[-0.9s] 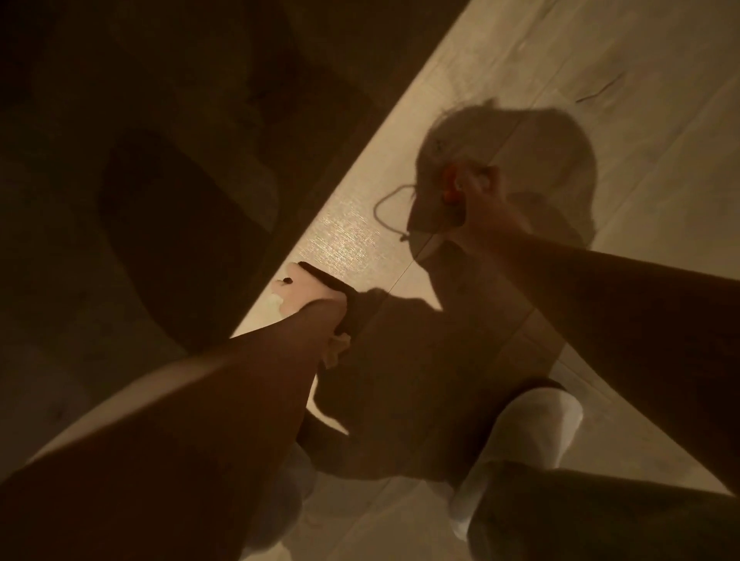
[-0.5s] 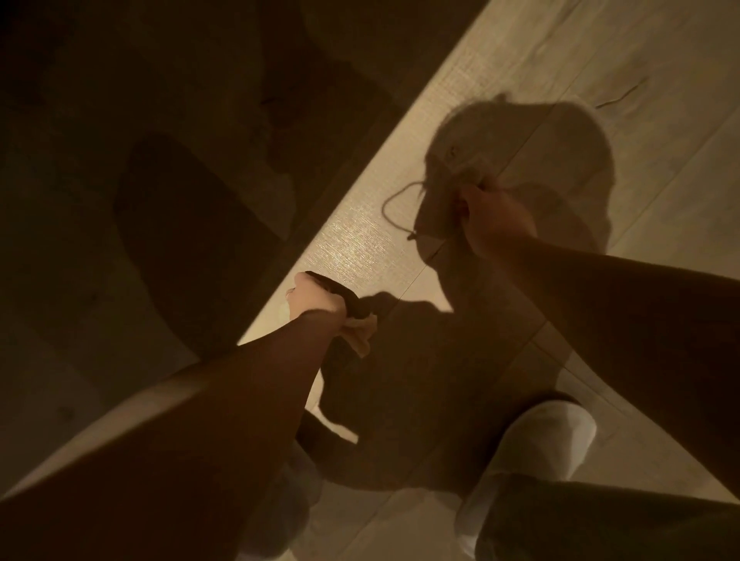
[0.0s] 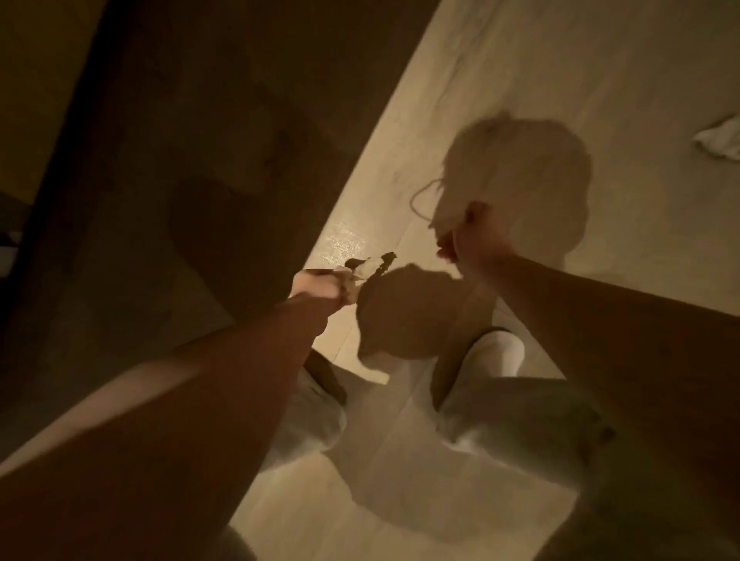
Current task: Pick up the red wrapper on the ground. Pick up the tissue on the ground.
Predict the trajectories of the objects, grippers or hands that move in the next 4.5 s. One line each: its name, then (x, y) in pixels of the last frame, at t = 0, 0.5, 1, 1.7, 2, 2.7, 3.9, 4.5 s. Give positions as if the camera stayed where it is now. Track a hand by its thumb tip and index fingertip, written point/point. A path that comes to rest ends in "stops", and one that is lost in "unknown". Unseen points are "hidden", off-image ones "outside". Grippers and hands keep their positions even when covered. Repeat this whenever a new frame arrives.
crumpled beige tissue: (367, 268) hidden hidden outside outside hidden hidden hidden
crumpled beige tissue: (720, 139) (720, 139) (720, 139) (720, 139) (720, 139) (706, 154) hidden hidden

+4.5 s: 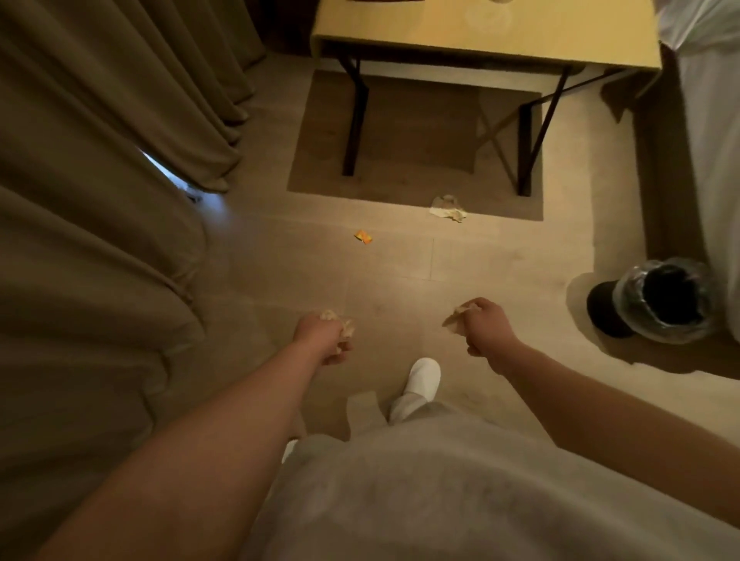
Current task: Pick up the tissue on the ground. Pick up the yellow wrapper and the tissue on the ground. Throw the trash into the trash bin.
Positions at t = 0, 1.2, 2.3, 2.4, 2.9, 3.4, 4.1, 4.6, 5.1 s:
crumpled beige tissue: (340, 325) hidden hidden hidden hidden hidden (508, 178) (657, 233) (710, 240)
yellow-orange wrapper: (363, 237) (363, 237) (365, 233) (365, 232) hidden hidden (512, 183) (661, 239) (709, 250)
crumpled pale tissue: (447, 208) (447, 208) (447, 206) (447, 207) (433, 217) (454, 196) (598, 181) outside outside
left hand: (339, 328)/(345, 323) (393, 197)/(393, 209) (371, 229)/(361, 234) (371, 230)/(365, 233) (376, 237)/(374, 241) (413, 206)/(410, 211) (508, 157)/(515, 164) (670, 215)/(665, 223) (729, 235)/(711, 242)
right hand: (471, 317)/(457, 316) (462, 175)/(466, 194) (440, 212)/(447, 212) (441, 212)/(446, 216) (431, 219)/(435, 226) (453, 198)/(457, 209) (597, 183)/(593, 183) outside outside

